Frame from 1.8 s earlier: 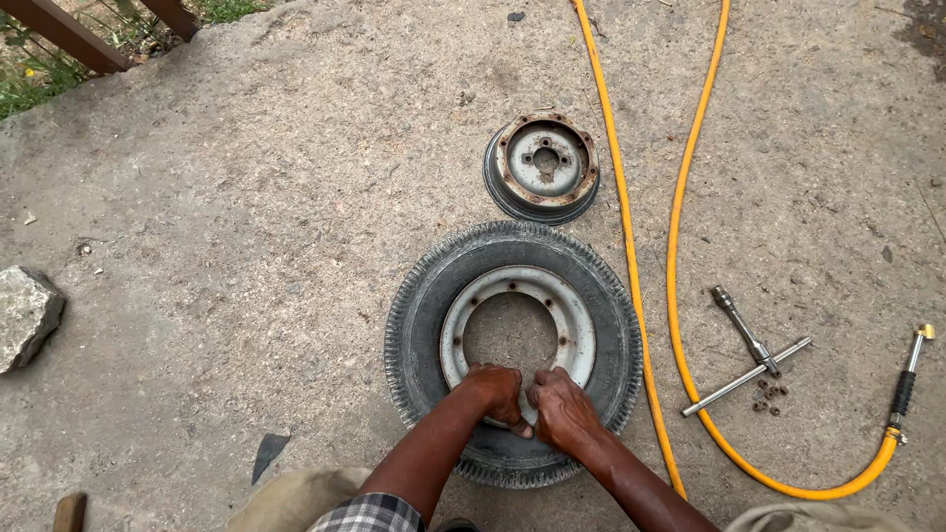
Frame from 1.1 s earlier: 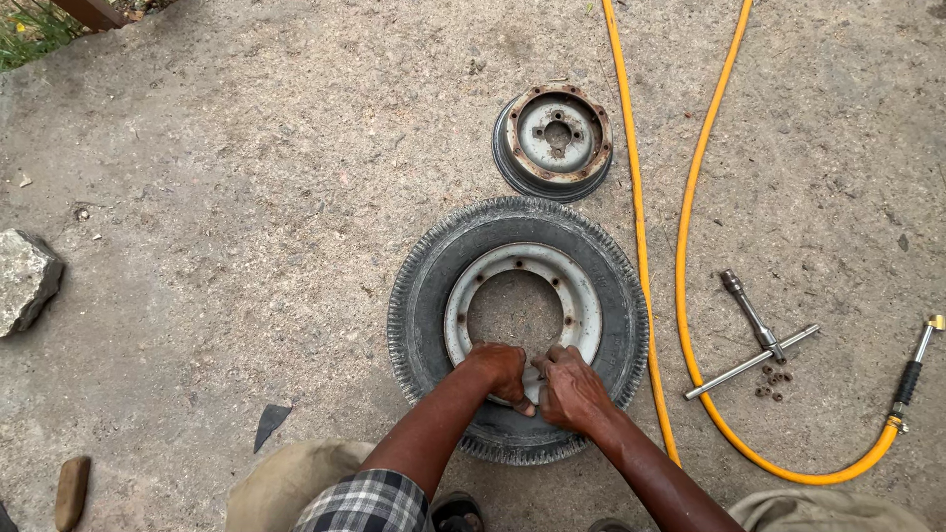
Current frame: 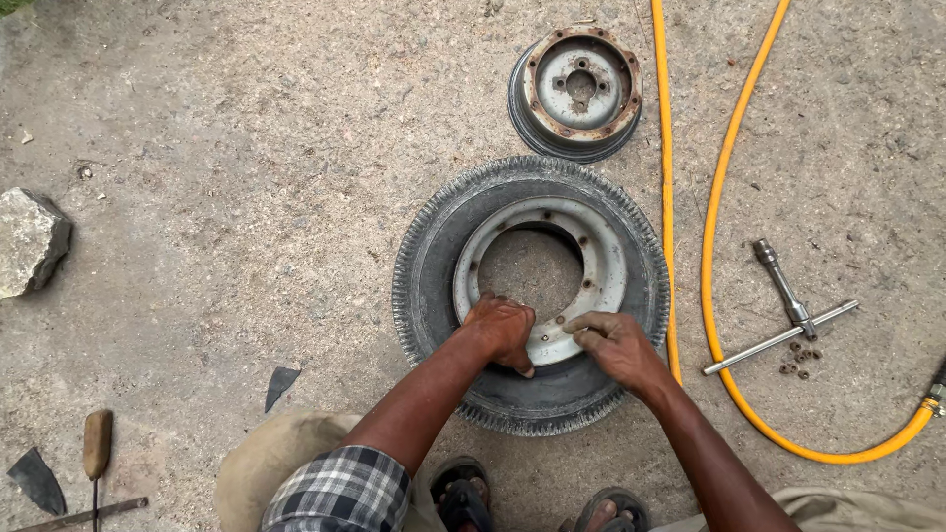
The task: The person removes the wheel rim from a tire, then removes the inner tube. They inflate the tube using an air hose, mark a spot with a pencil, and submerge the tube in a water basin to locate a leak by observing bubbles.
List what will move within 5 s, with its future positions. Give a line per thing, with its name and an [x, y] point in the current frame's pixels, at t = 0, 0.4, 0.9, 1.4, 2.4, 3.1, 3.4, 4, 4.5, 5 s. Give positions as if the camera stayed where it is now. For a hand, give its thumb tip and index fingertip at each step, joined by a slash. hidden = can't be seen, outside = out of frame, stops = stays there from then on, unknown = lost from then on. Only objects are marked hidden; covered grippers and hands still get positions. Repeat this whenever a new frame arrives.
silver ring-shaped wheel rim half: [540, 282] [543, 283] [338, 201] [277, 295] stops
black inner tube with blue stripe: hidden hidden hidden hidden hidden [502, 303] [516, 311] [531, 321] [524, 344] [531, 293]
left hand: [525, 379]/[518, 332] [533, 377]/[526, 328] [420, 274]/[398, 254] [412, 248]/[374, 237] [461, 263]/[407, 249] [464, 268]/[404, 251] [467, 270]/[407, 256] [471, 277]/[409, 263] [480, 277]/[417, 266] [478, 276]/[421, 260]
right hand: [588, 331]/[577, 327] [577, 352]/[553, 329] [578, 325]/[566, 318] [572, 305]/[571, 296] [464, 285]/[481, 279] [504, 295]/[498, 294] [528, 320]/[522, 318] [520, 353]/[523, 363] [513, 317]/[551, 332] [514, 322]/[510, 330]

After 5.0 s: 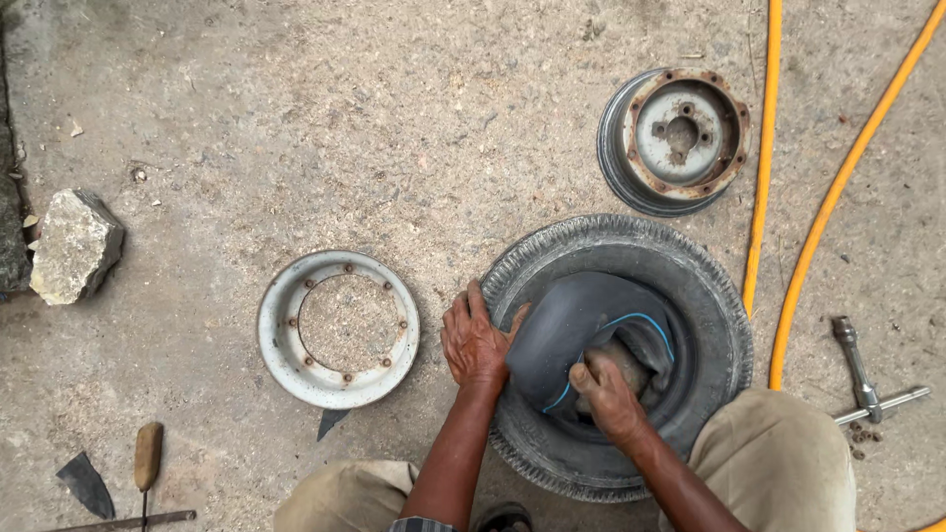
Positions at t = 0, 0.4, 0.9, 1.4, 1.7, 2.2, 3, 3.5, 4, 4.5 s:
black inner tube with blue stripe: [584, 332] [607, 310] [683, 316] [598, 310] [628, 308] [672, 261] [751, 145] [650, 342] [543, 295] [501, 287]
yellow air hose with metal inflator chuck: [778, 362] [778, 362] [778, 362] [778, 362] [778, 362] [778, 362] [778, 362] [778, 362] [778, 362] outside
left hand: [529, 307]/[469, 280] [539, 312]/[476, 285] [547, 310]/[483, 284] [530, 310]/[475, 277] [542, 304]/[480, 277] [540, 310]/[477, 283] [531, 295]/[470, 273] [498, 271]/[461, 258] [549, 367]/[534, 349] [507, 362]/[490, 352]
right hand: [568, 366]/[554, 363] [576, 321]/[589, 306] [676, 294]/[701, 260] [544, 328]/[591, 281] [578, 332]/[603, 315] [628, 264]/[654, 244] [912, 64]/[787, 72] [640, 263]/[627, 251] [884, 431]/[910, 446] [853, 503]/[870, 501]

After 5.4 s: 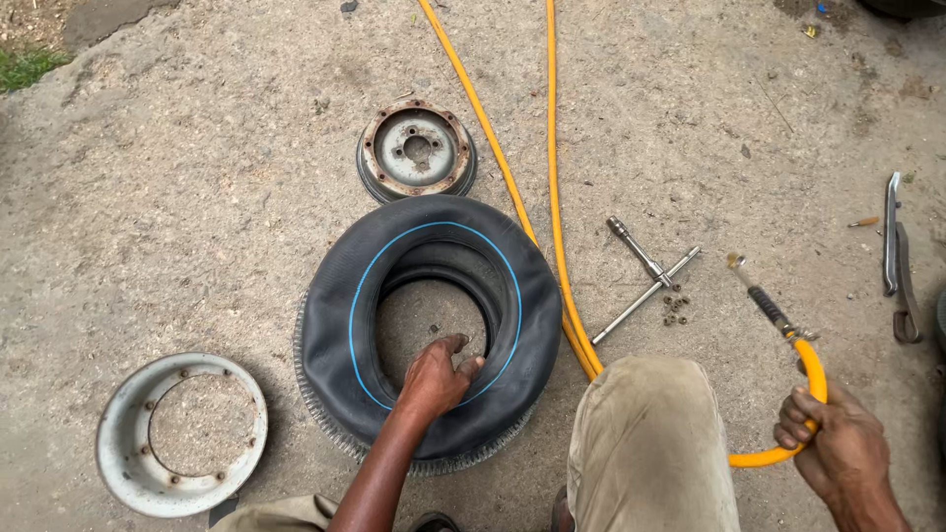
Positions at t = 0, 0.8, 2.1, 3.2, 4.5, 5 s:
black inner tube with blue stripe: [432, 322] [450, 313] [462, 304] [465, 302] [473, 300] [472, 298]
yellow air hose with metal inflator chuck: [809, 421] hidden [563, 193] [588, 209] [601, 233] [600, 230]
left hand: [477, 361]/[459, 338] [505, 303]/[501, 326] [490, 381]/[487, 373] [487, 385]/[487, 381] stops

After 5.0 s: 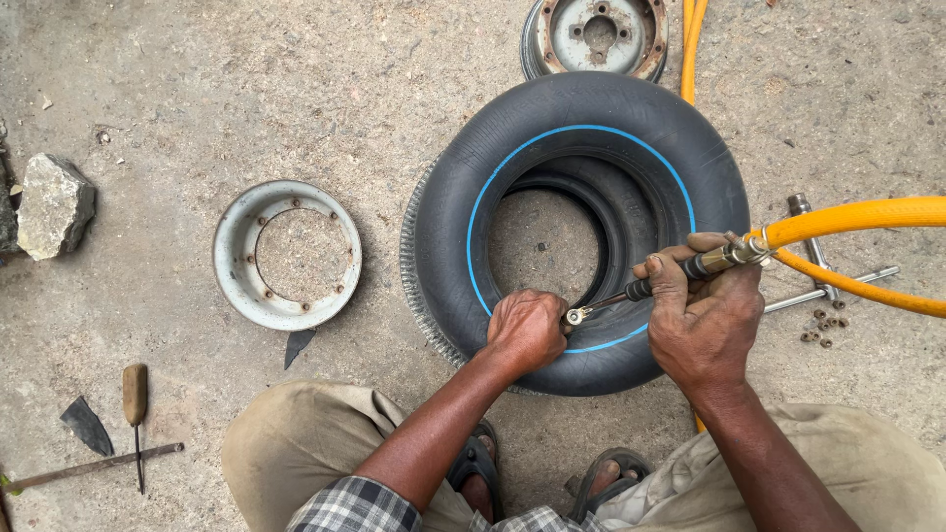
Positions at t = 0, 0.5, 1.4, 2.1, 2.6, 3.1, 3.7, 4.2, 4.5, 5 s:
black inner tube with blue stripe: [581, 233] [562, 257] [569, 252] [573, 250] [572, 250] [596, 222] [537, 181] [555, 282] [571, 248] [612, 282]
yellow air hose with metal inflator chuck: [865, 213] [911, 218] [913, 222] [931, 220] outside outside [945, 453] stops
left hand: [558, 329]/[560, 324] [550, 327]/[547, 326] [554, 326]/[550, 325] [556, 321]/[550, 330] [559, 314]/[553, 320] [564, 269]/[564, 273] [505, 122]/[539, 127] [435, 206]/[529, 180] [459, 82]/[551, 87] [479, 143]/[574, 137]
right hand: [661, 262]/[693, 239] [637, 261]/[661, 244] [644, 261]/[669, 244] [653, 262]/[680, 242] [704, 239]/[730, 213] unknown

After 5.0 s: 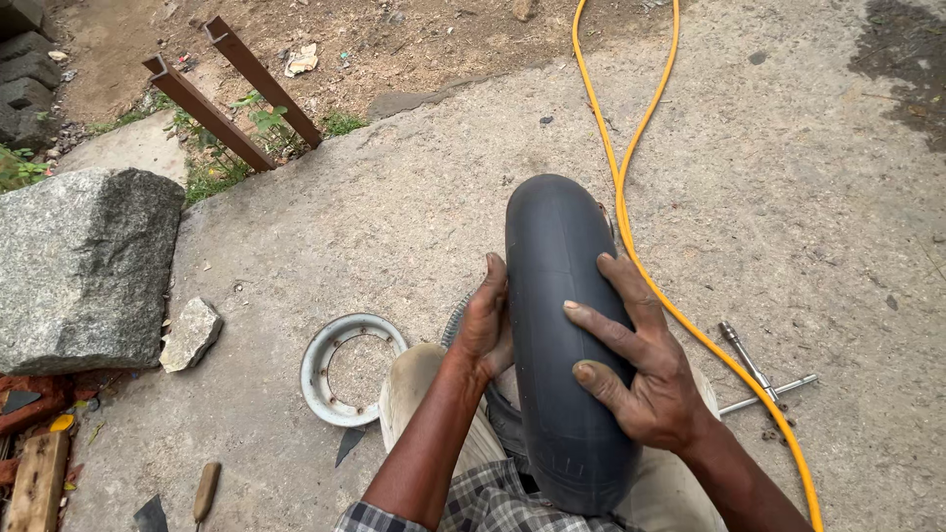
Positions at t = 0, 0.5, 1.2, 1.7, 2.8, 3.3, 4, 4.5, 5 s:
black inner tube with blue stripe: [573, 340] [587, 319] [612, 332] [615, 300] [620, 345] [611, 349] [607, 336] [608, 343] [612, 322]
left hand: [493, 265]/[550, 269] [511, 235]/[572, 249] [545, 271]/[601, 267] [526, 243]/[593, 251] [548, 307]/[601, 308] [552, 328]/[605, 328] [548, 346]/[604, 320] [567, 360]/[611, 324] [547, 341]/[602, 319]
right hand: [569, 362]/[565, 303] [515, 413]/[508, 395] [553, 334]/[554, 322] [504, 297]/[511, 286] [515, 251]/[519, 240] [500, 313]/[500, 298] [495, 360]/[500, 346] [496, 348]/[488, 339] [470, 475]/[453, 444]

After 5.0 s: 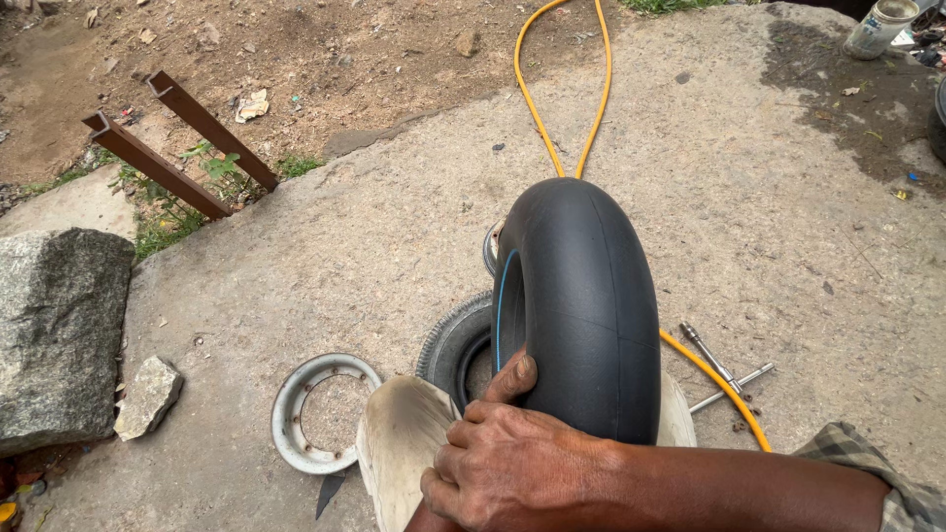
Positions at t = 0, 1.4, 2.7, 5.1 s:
black inner tube with blue stripe: [579, 332] [567, 339] [527, 359] hidden
left hand: [520, 358]/[570, 331] [502, 356]/[564, 355] [539, 368]/[487, 305] unknown
right hand: [459, 503]/[439, 473] [469, 472]/[455, 452] [532, 433]/[588, 339] unknown

